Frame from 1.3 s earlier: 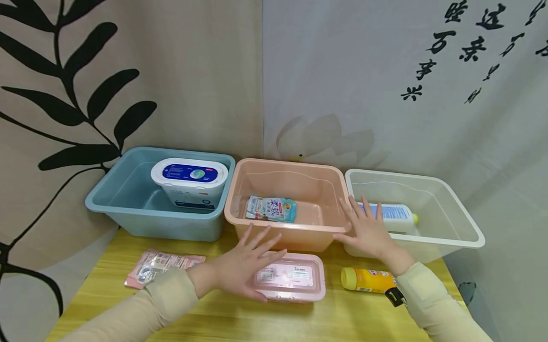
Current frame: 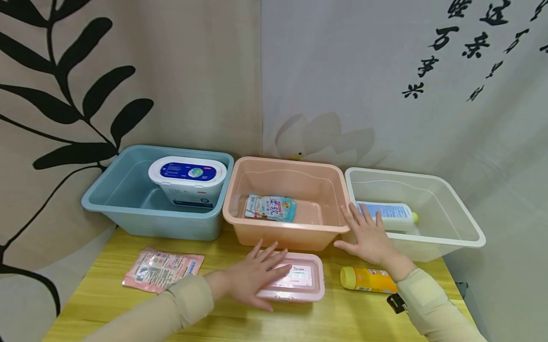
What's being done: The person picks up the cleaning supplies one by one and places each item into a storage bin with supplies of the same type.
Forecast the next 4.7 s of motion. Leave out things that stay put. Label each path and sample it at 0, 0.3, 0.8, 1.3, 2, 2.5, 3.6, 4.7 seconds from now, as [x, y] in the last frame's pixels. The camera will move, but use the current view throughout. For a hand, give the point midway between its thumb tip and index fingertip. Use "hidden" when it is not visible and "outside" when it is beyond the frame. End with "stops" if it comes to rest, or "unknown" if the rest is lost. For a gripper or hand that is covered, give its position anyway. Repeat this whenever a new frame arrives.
pink lidded plastic box: [286, 277] [286, 277] [286, 277] [285, 276] [279, 273] [263, 256] [217, 225] [178, 194]

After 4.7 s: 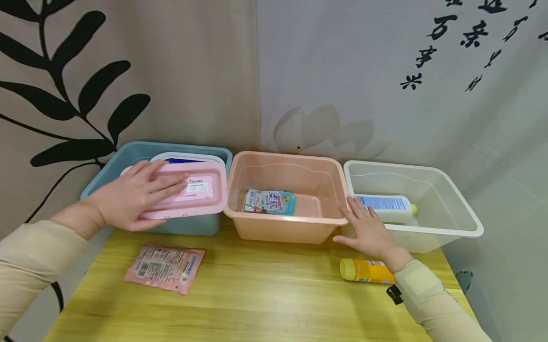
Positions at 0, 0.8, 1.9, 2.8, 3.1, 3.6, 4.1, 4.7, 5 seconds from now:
left hand: [174, 202] [175, 198] [174, 199] [173, 203] [171, 200] [178, 209] [179, 211] [170, 254] [170, 274]

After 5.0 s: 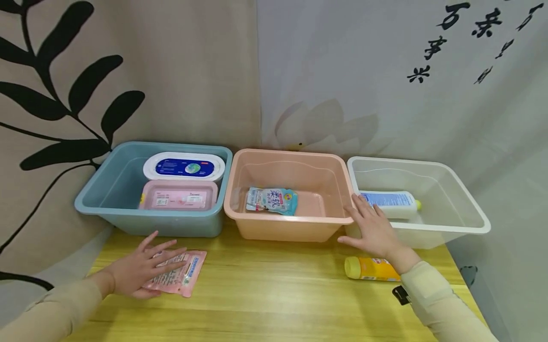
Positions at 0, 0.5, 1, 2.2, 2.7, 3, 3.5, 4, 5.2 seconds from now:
pink refill pouch: [168, 271] [168, 271] [168, 271] [189, 274] [199, 267] [207, 265] [218, 261] [227, 259] [245, 237]
left hand: [171, 277] [168, 275] [174, 277] [194, 276] [202, 269] [208, 268] [218, 265] [226, 262] [244, 241]

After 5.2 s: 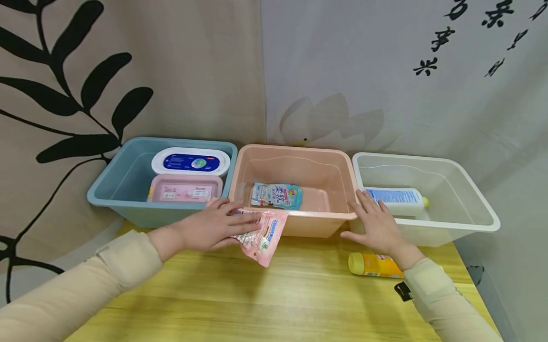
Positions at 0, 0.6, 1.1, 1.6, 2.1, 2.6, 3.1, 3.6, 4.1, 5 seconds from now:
pink refill pouch: [247, 230] [259, 214] [270, 205] [275, 196] [276, 189] [276, 189] [276, 189] [276, 188] [278, 207] [278, 207]
left hand: [247, 235] [257, 219] [268, 209] [274, 199] [277, 190] [278, 191] [279, 190] [279, 189] [279, 182] [257, 182]

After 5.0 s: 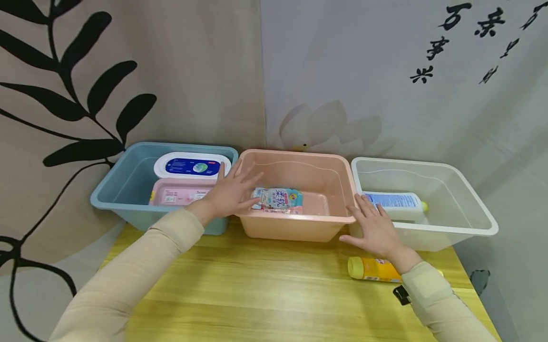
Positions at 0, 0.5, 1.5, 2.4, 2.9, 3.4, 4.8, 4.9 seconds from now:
left hand: [257, 185] [244, 190] [235, 208] unknown
right hand: [338, 220] [338, 221] [338, 221] [398, 247] [416, 266] [409, 268] [403, 273] [406, 276]

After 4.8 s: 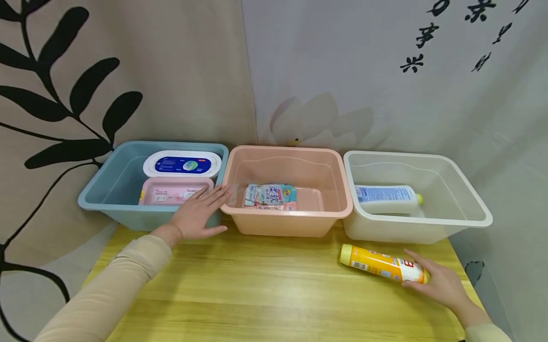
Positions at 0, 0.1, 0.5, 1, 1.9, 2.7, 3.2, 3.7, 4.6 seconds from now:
yellow detergent bottle: [385, 265] [386, 266] [390, 269] [393, 272] [419, 251] [438, 211] [440, 194] [434, 189] [399, 191]
right hand: [397, 267] [400, 271] [406, 273] [410, 271] [445, 251] [472, 219] [474, 203] [469, 195] [422, 186]

